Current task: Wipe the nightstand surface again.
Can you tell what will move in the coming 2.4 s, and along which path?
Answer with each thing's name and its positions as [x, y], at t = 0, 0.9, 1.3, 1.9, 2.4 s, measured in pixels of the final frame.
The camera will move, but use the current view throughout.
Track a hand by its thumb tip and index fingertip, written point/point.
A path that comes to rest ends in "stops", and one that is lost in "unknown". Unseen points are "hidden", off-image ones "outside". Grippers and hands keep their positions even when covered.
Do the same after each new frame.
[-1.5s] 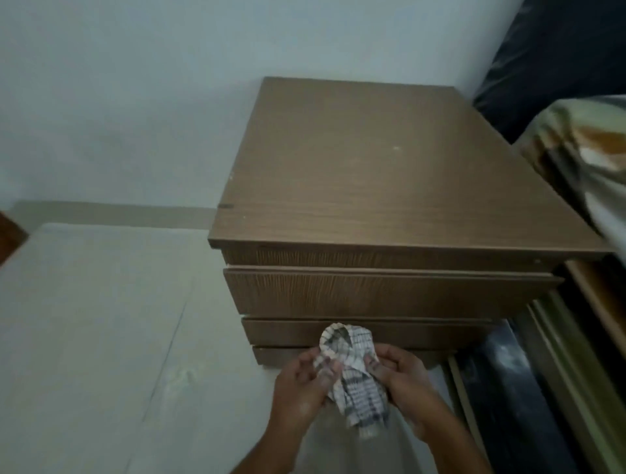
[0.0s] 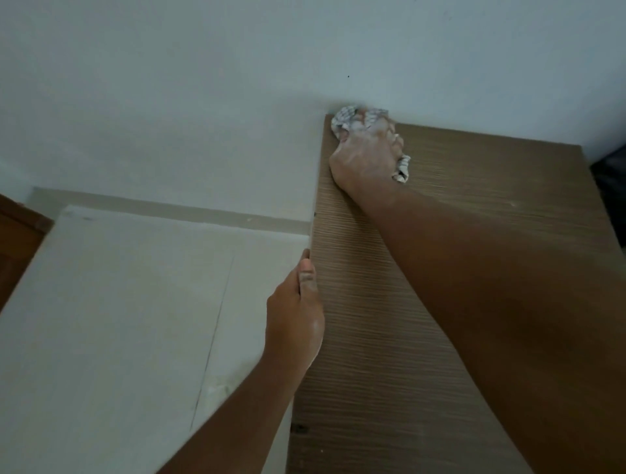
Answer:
white checkered cloth: [367, 132] [347, 349] outside outside outside
left hand: [306, 259]/[320, 259] [272, 387]/[279, 367] unknown
right hand: [349, 138]/[361, 120] [341, 375]/[324, 345] outside outside outside

